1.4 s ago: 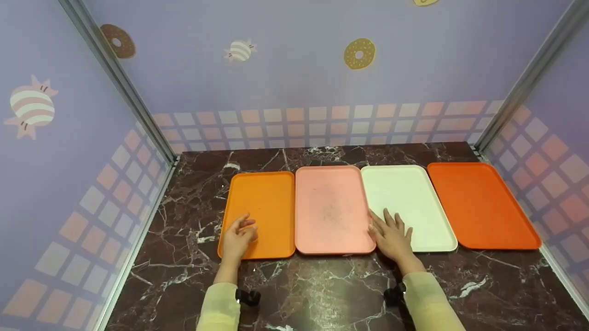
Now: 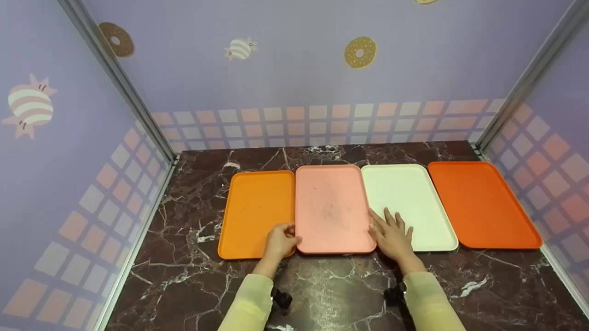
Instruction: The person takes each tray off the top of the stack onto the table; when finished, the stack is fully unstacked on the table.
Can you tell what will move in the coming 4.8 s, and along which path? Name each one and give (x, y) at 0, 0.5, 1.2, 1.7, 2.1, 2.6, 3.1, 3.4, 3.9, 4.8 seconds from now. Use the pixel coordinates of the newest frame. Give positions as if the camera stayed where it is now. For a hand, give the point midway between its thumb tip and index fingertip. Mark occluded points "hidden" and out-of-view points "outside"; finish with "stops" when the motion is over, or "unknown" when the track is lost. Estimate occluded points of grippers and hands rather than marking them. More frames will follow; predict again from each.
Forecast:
pink plastic tray: (333, 208) (332, 207) (326, 207) (321, 203) (309, 198) (283, 193) (259, 197) (241, 197) (209, 203) (188, 213)
left hand: (295, 227) (292, 222) (286, 220) (280, 218) (267, 216) (241, 216) (215, 218) (199, 219) (167, 226) (139, 233)

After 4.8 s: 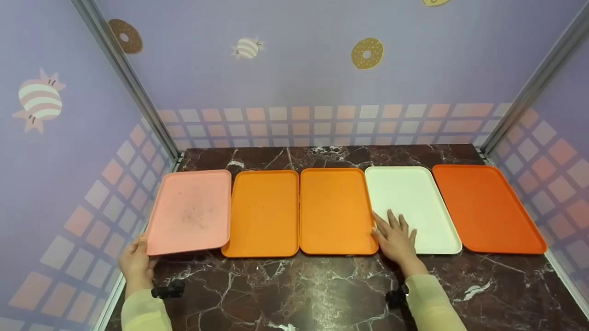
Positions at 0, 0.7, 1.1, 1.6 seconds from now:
left hand: (143, 229) (145, 245) stops

